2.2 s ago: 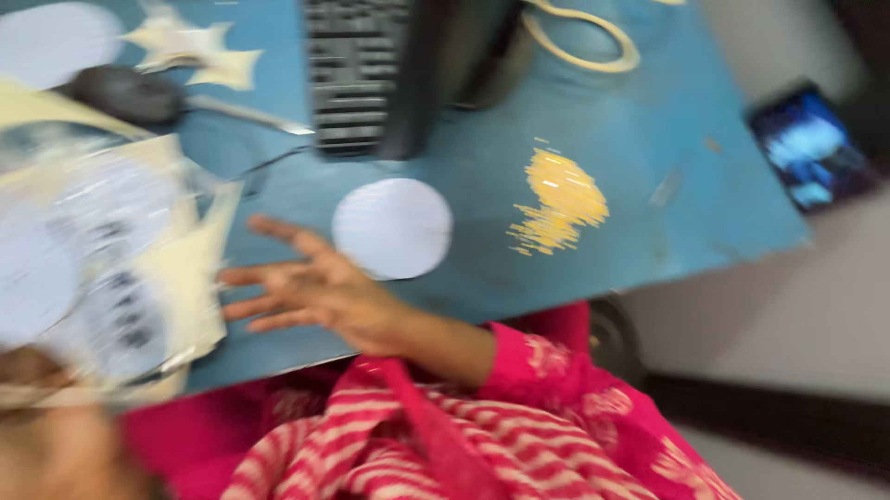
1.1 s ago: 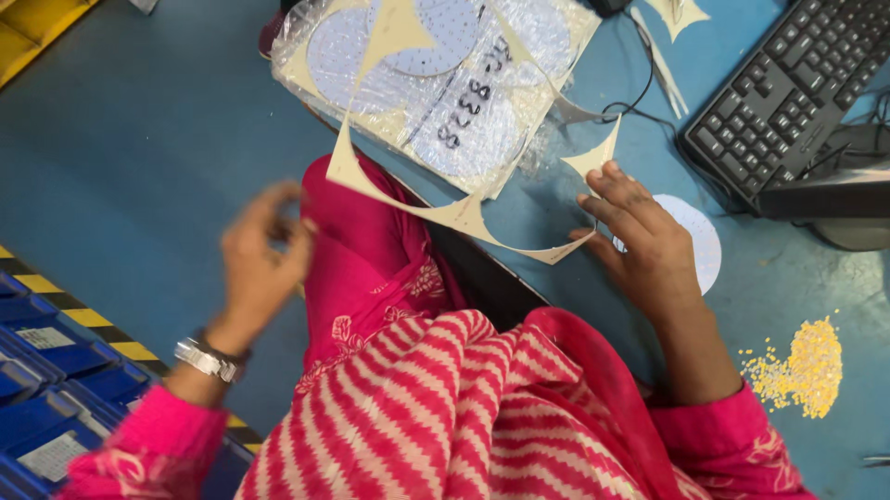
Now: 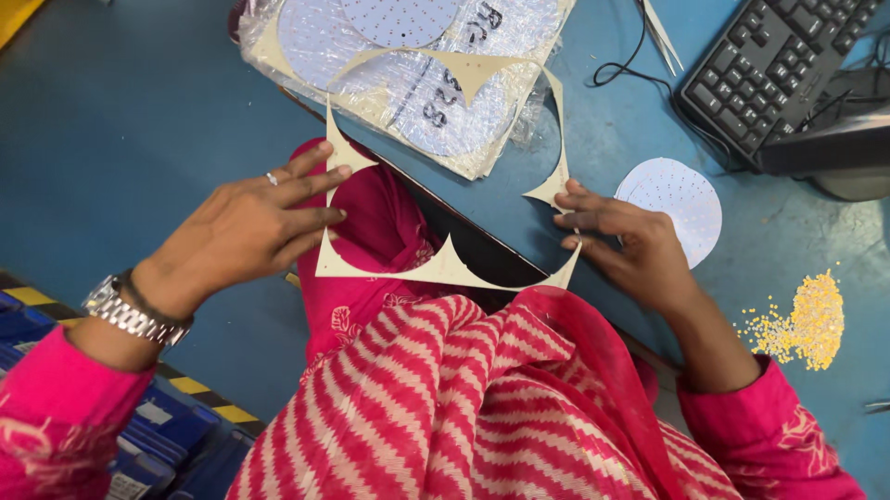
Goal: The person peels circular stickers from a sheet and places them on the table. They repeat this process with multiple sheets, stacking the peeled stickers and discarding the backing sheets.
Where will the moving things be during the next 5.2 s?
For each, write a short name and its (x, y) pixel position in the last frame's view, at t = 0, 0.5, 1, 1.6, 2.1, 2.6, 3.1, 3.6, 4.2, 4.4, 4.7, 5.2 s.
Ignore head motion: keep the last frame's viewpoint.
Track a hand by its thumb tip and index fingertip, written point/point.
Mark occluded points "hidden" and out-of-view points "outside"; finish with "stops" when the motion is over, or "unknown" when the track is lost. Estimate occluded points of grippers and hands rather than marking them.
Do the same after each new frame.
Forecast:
cream cut-out scrap frame: (448, 267) (488, 189) (446, 188) (467, 123) (467, 112) (450, 103) (453, 98) (438, 79) (431, 72) (421, 64) (446, 60) (513, 82)
left hand: (318, 236)/(337, 218) (280, 123)/(303, 109) (333, 183)/(357, 140) (352, 123)/(352, 112) (367, 67)/(348, 26) (359, 106)/outside (348, 99)/outside (333, 106)/(351, 66) (337, 36)/outside (323, 23)/outside (407, 58)/(401, 13) (452, 142)/(431, 71)
right hand: (573, 240)/(565, 219) (672, 114)/(660, 114) (565, 212)/(550, 188) (587, 183)/(574, 171) (579, 141)/(589, 111) (557, 142)/(591, 20) (550, 139)/outside (554, 149)/(527, 109) (518, 107)/(527, 65) (507, 111)/(529, 46) (498, 106)/(531, 29) (534, 70)/(573, 26)

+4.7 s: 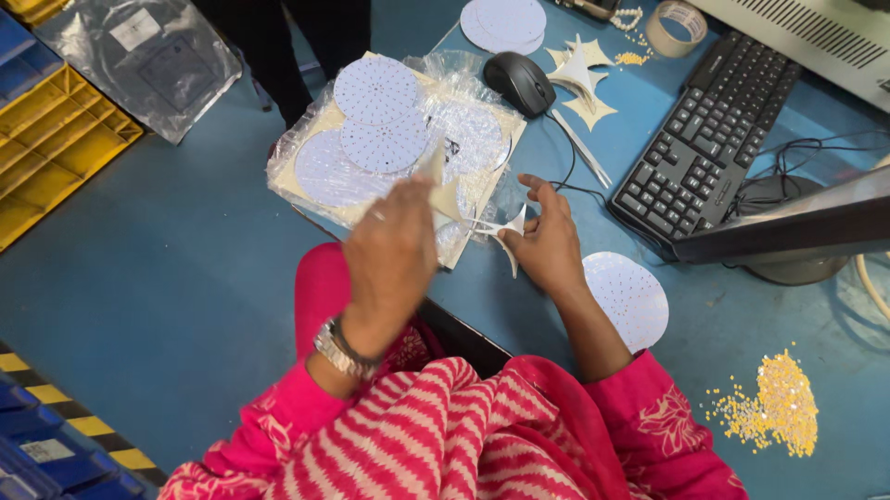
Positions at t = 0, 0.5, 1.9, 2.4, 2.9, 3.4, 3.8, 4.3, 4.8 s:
cream cut-out scrap frame: (459, 211) (516, 226) (528, 309) outside outside outside outside outside hidden
pair of white perforated discs: (381, 114) (381, 114) (381, 114) (381, 114) (381, 114) (381, 114) (387, 103) (376, 96) (619, 280)
left hand: (427, 211)/(422, 180) (466, 270)/(446, 214) (468, 344)/(489, 265) (495, 313)/(517, 231) (468, 171)/(443, 105) (336, 140)/(289, 114) (440, 164)/(416, 67) (390, 126)/(396, 93) (559, 302)/(611, 270)
right hand: (504, 236)/(527, 177) (533, 211)/(561, 174) (511, 334)/(526, 302) outside (876, 414)/outside (489, 340)/(480, 292) (427, 284)/(424, 222) (424, 281)/(419, 232) (407, 300)/(398, 252)

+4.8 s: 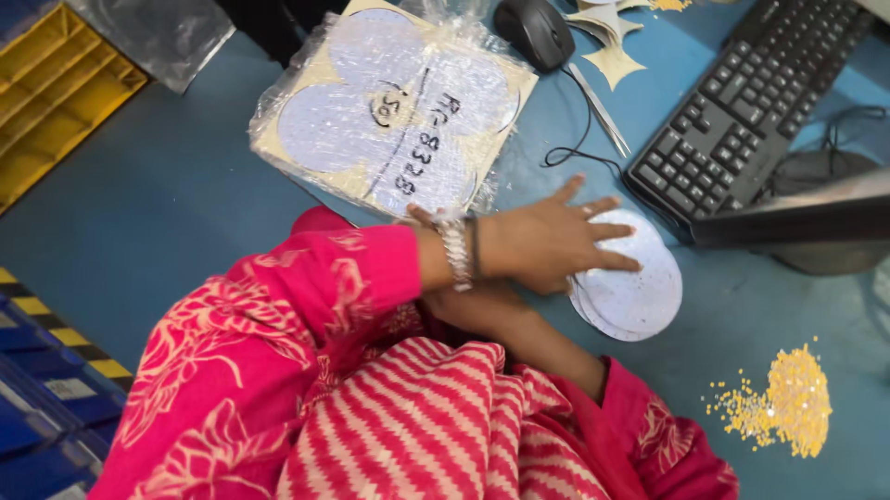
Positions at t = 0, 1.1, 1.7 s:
plastic-wrapped pack of panels: (394, 115) (237, 103) (275, 153)
cream panel with four discs: hidden (436, 133) (396, 84)
left hand: (564, 283)/(621, 252) (169, 180)/(157, 143) (178, 179)/(224, 141)
right hand: (408, 274)/(398, 225) (265, 270)/(203, 206) (442, 70)/(424, 91)

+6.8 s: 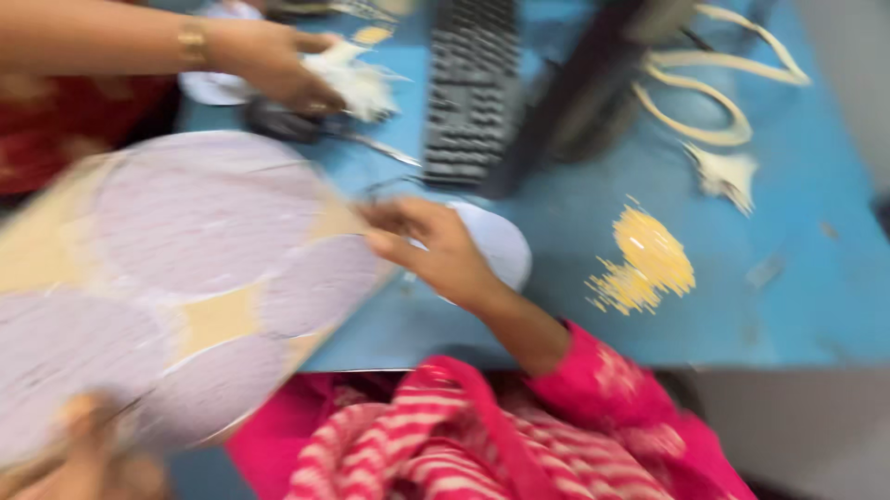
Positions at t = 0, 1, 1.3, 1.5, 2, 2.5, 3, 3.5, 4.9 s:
cream panel with four discs: (188, 312) (274, 258) (280, 280) (295, 309) (193, 297) (199, 274) (254, 288) (246, 301) (270, 335)
white perforated disc: hidden hidden hidden hidden hidden (324, 243) (355, 242) (354, 256) (398, 350)
white perforated disc: hidden hidden hidden hidden hidden (196, 161) (291, 169) (275, 186) (360, 244)
right hand: (373, 241)/(368, 201) (336, 256)/(338, 257) (338, 269)/(338, 267) (365, 306)/(357, 307) (379, 294)/(376, 288) (388, 234)/(397, 237) (404, 224)/(414, 227) (403, 237)/(404, 236) (440, 292)/(440, 282)

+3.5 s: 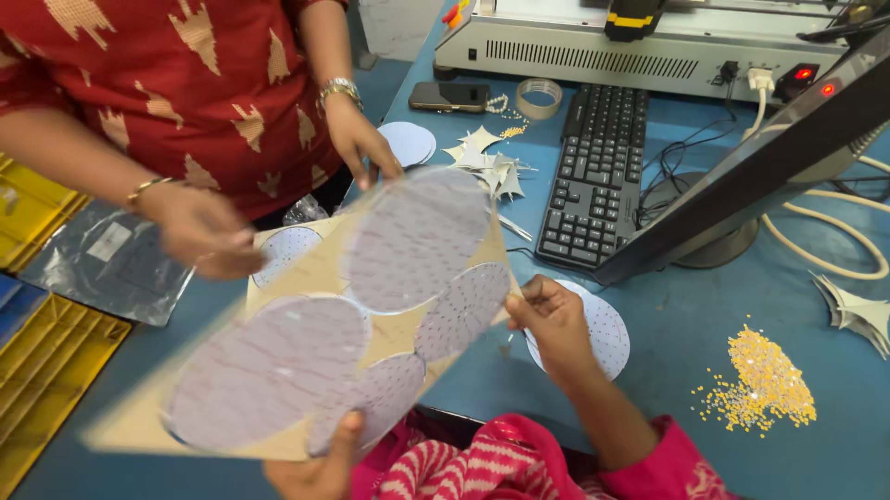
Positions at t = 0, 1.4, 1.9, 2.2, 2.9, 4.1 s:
cream panel with four discs: (369, 326) (384, 361) (404, 365) (409, 335) (389, 326) (377, 303)
white perforated disc: (463, 311) (488, 408) (500, 418) (480, 347) (463, 350) (475, 314)
white perforated disc: (417, 239) (476, 302) (494, 303) (488, 267) (451, 258) (412, 215)
left hand: (350, 410)/(316, 388) (332, 447)/(321, 398) (341, 446)/(336, 400) (362, 425)/(348, 402) (353, 403)/(352, 395) (352, 390)/(344, 359)
right hand: (508, 305)/(507, 304) (539, 364)/(540, 354) (534, 355)/(536, 351) (514, 316)/(518, 310) (499, 315)/(506, 316) (550, 279)/(529, 260)

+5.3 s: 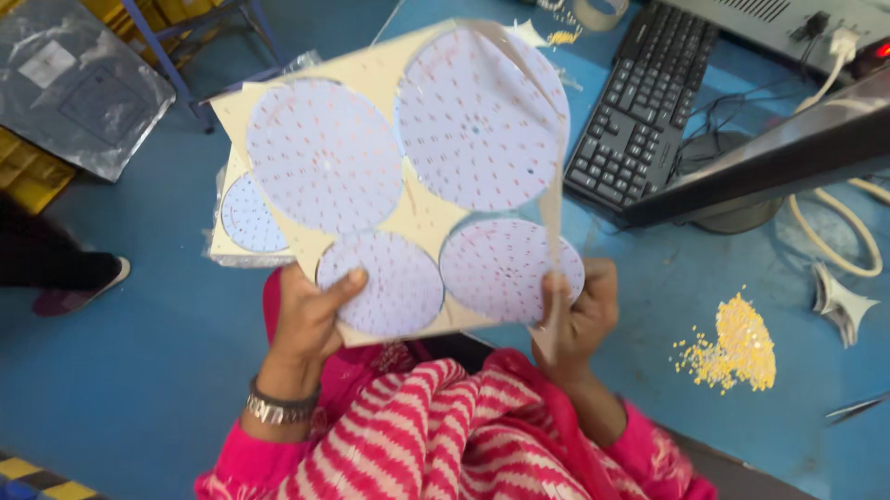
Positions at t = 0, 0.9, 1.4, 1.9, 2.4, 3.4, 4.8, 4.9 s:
cream panel with four discs: (410, 201) (458, 249) (452, 257) (428, 236) (420, 224) (420, 219) (444, 248) (454, 259)
white perforated disc: (509, 269) (557, 294) stops
white perforated disc: (481, 118) (534, 205) (533, 213) (504, 174) (505, 159) (498, 156) (564, 233) (554, 213)
left hand: (361, 273)/(351, 224) (392, 297)/(399, 279) (382, 310)/(388, 298) (376, 301)/(376, 289) (373, 298)/(375, 288) (371, 284)/(374, 267) (375, 279)/(385, 257) (383, 292)/(394, 267)
right hand: (557, 265)/(553, 265) (636, 154)/(582, 151) (596, 162)/(578, 154) (542, 238)/(544, 232) (551, 213)/(551, 222) (549, 219)/(544, 218) (604, 254)/(599, 249) (600, 226)/(576, 208)

